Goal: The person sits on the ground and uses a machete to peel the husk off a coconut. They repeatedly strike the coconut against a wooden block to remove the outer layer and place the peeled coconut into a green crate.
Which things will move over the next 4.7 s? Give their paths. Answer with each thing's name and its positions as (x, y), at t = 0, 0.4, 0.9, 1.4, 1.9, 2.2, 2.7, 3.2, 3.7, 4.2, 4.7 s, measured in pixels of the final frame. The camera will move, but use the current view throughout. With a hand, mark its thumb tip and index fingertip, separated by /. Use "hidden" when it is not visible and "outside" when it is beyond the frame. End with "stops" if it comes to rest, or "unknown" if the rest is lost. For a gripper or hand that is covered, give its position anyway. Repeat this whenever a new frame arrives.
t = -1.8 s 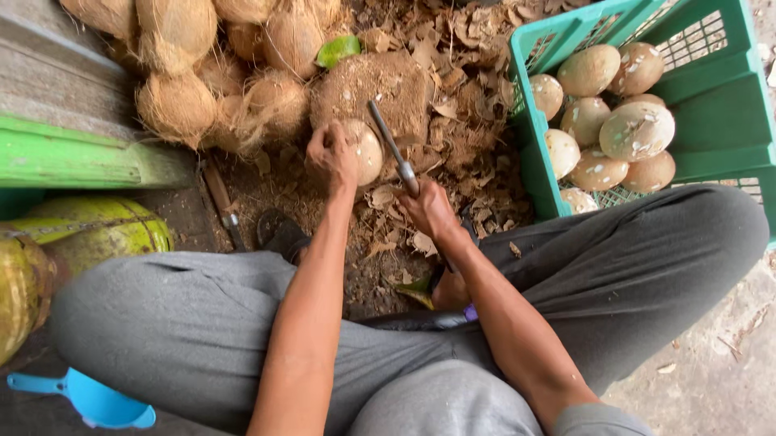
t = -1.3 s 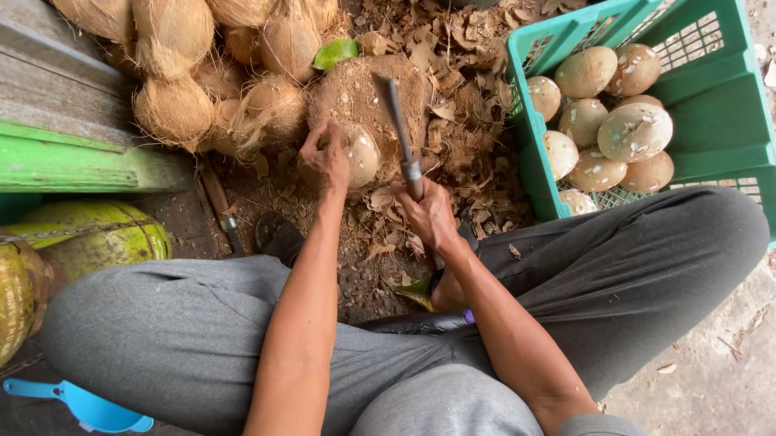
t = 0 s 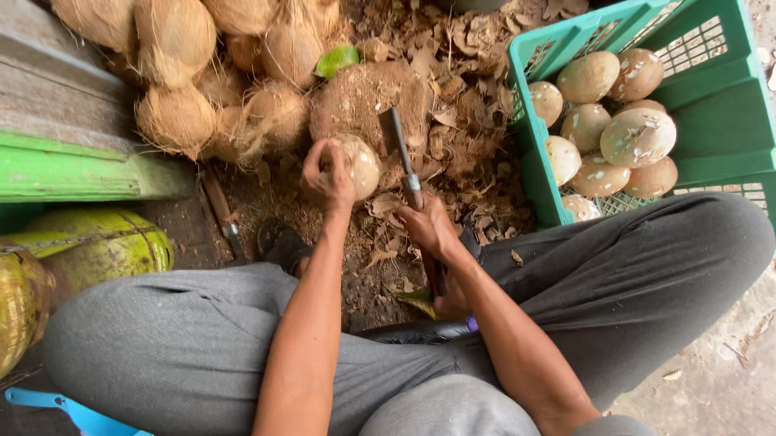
machete with wooden handle: (411, 182) (399, 182) (403, 184) (399, 179) (409, 182) (404, 191) (421, 175) (419, 166) (401, 174) (399, 185) (399, 184)
right hand: (402, 199)/(408, 208) (399, 210)/(404, 220) (397, 210)/(409, 219) (397, 201)/(403, 212) (402, 207)/(419, 207) (398, 222)/(414, 233) (401, 213)/(419, 223) (405, 196)/(404, 204) (391, 205)/(411, 216) (390, 207)/(403, 222) (388, 207)/(406, 216)

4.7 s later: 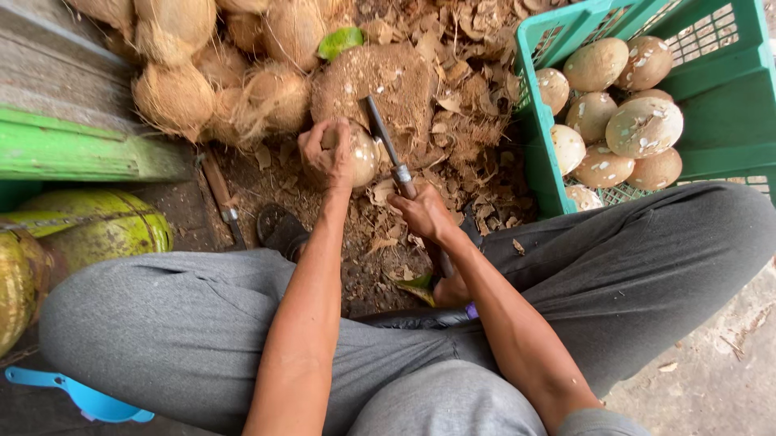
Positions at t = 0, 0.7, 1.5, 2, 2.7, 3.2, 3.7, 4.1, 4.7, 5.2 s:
machete with wooden handle: (400, 173) (401, 167) (398, 175) (400, 168) (408, 180) (455, 138) (425, 147) (426, 154) (411, 183) (400, 179)
smooth pale coconut: (349, 154) (348, 142) (344, 154) (349, 152) (339, 164) (351, 155) (356, 152) (355, 155) (352, 171) (351, 160)
left hand: (343, 125)/(335, 124) (337, 118)/(328, 120) (331, 130)/(327, 135) (337, 126)/(332, 135) (344, 130)/(333, 135) (335, 117)/(339, 127) (345, 122)/(350, 135) (345, 122)/(352, 136) (343, 122)/(343, 129) (340, 123)/(349, 135)
right hand: (389, 196)/(407, 206) (391, 199)/(405, 208) (390, 202)/(402, 213) (389, 190)/(402, 204) (413, 194)/(426, 206) (440, 161)/(446, 163) (407, 174)/(416, 189) (406, 178)/(414, 200) (400, 189)/(410, 198) (388, 191)/(400, 204)

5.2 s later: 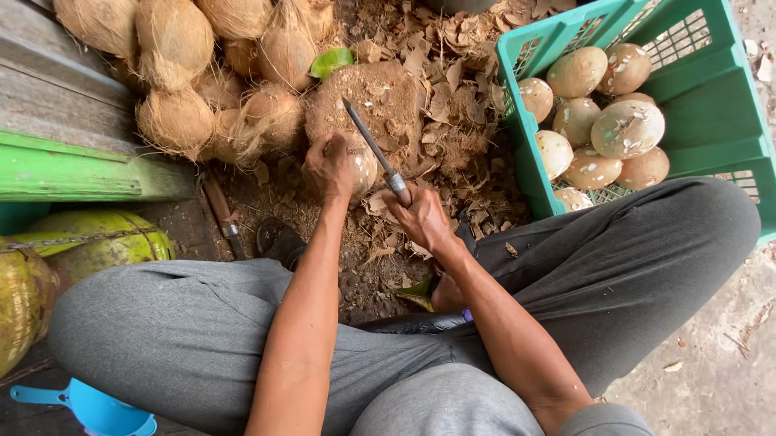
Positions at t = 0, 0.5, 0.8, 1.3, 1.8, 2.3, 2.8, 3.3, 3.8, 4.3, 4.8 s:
machete with wooden handle: (395, 182) (402, 161) (405, 169) (406, 164) (406, 175) (411, 160) (398, 178) (401, 178) (406, 166) (392, 173) (399, 175)
smooth pale coconut: (348, 166) (348, 145) (342, 162) (344, 163) (344, 166) (346, 154) (348, 152) (346, 154) stops
left hand: (337, 130)/(345, 142) (333, 130)/(329, 146) (326, 132)/(322, 134) (330, 140)/(326, 138) (330, 135)/(333, 144) (362, 146)/(329, 135) (339, 132)/(326, 141) (337, 134)/(333, 130) (334, 126)/(338, 145) stops
right hand: (385, 194)/(397, 207) (397, 197)/(410, 210) (394, 187)/(411, 203) (397, 187)/(399, 201) (398, 198)/(405, 207) (397, 183)/(409, 197) (386, 195)/(393, 210) (393, 197)/(402, 209) (394, 186)/(400, 198) (388, 201)/(396, 213) (393, 201)/(405, 213)

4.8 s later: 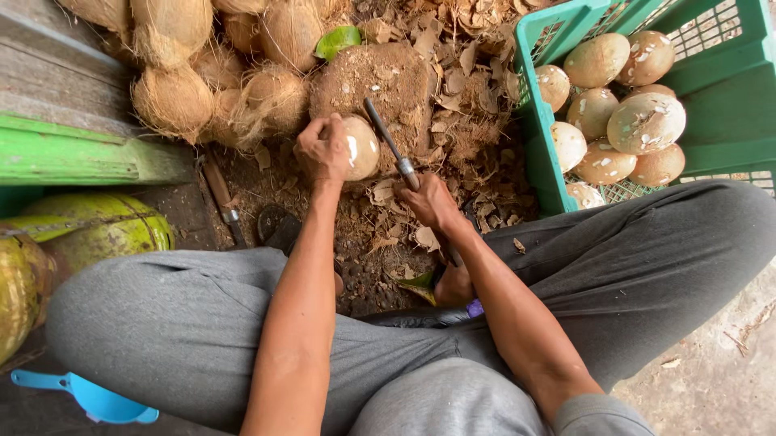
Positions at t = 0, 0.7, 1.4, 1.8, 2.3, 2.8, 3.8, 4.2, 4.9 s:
machete with wooden handle: (404, 166) (398, 164) (408, 157) (398, 167) (406, 172) (485, 124) (425, 145) (415, 148) (402, 145)
smooth pale coconut: (349, 148) (355, 151) (347, 151) (342, 151) (323, 144) (352, 146) (348, 148) (339, 152) (531, 101)
left hand: (333, 113)/(339, 131) (337, 113)/(339, 129) (335, 111)/(336, 120) (371, 138)/(312, 125) (346, 139)/(290, 132) (371, 131)/(350, 119) (360, 130)/(340, 122) (360, 137)/(340, 131) (624, 40)/(565, 63)
right hand: (396, 192)/(409, 205) (389, 180)/(391, 192) (394, 175)/(395, 188) (386, 186)/(404, 204) (402, 200)/(423, 208) (462, 143)/(473, 160) (412, 164)/(421, 182) (407, 169)/(421, 182) (397, 172)/(404, 183)

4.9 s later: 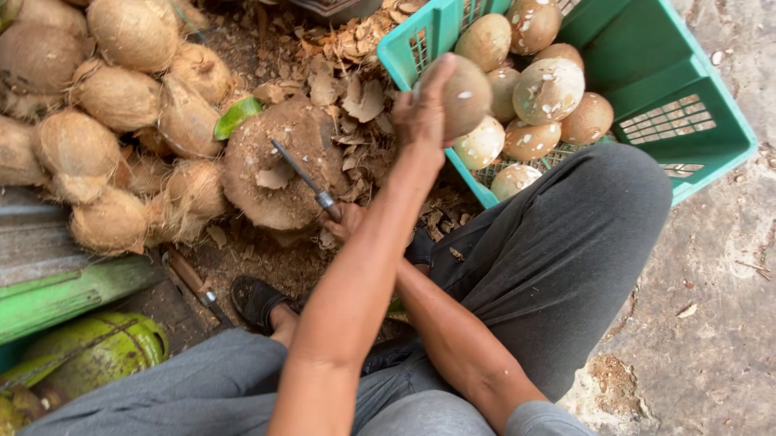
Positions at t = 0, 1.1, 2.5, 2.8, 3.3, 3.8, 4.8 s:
machete with wooden handle: (324, 200) (302, 224) (305, 210) (303, 206) (307, 208) (299, 213) (339, 173)
smooth pale coconut: (453, 97) outside stops
large pointed husked coconut: (76, 154) (76, 154) (76, 154) (76, 154) (78, 142) (73, 166) (216, 211)
round hairy husked coconut: (110, 220) (110, 220) (87, 230) (80, 228) (170, 293) stops
left hand: (447, 63)/(426, 84) (131, 270)/(124, 255) (142, 219)/(59, 241) (139, 213)/(68, 239) (127, 146)/(24, 124) (110, 160)/(18, 158) (252, 230)/(188, 187)
right hand: (328, 226)/(339, 233) (288, 247)/(299, 255) (290, 234)/(306, 239) (290, 232)/(302, 239) (293, 232)/(307, 240) (291, 235)/(309, 241) (332, 202)/(338, 203)

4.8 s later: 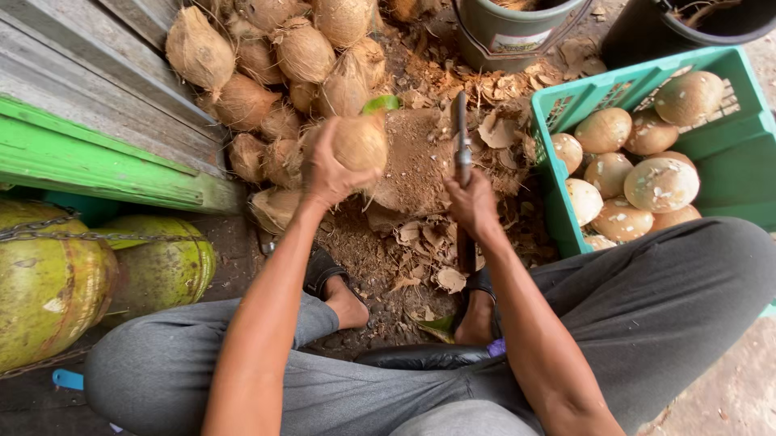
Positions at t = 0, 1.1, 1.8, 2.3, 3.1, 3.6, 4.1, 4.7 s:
machete with wooden handle: (463, 157) (428, 208) (424, 210) (462, 168) (440, 181) (429, 198) (424, 206) (419, 201)
large pointed husked coconut: (355, 148) (376, 179) (366, 177) (382, 177) (379, 166) (384, 174) (378, 177) (368, 172)
left hand: (376, 173)/(343, 121) (363, 156)/(363, 171) (377, 145)/(341, 125) (375, 150)/(363, 154) (357, 149)/(357, 161) (369, 153)/(363, 154) (370, 155)/(357, 152) (364, 146)/(352, 150)
right hand: (447, 179)/(448, 183) (418, 222)/(425, 238) (415, 229)/(425, 234) (445, 187)/(455, 204) (417, 192)/(423, 211) (419, 214)/(424, 224) (413, 229)/(420, 229) (407, 224)/(408, 229)

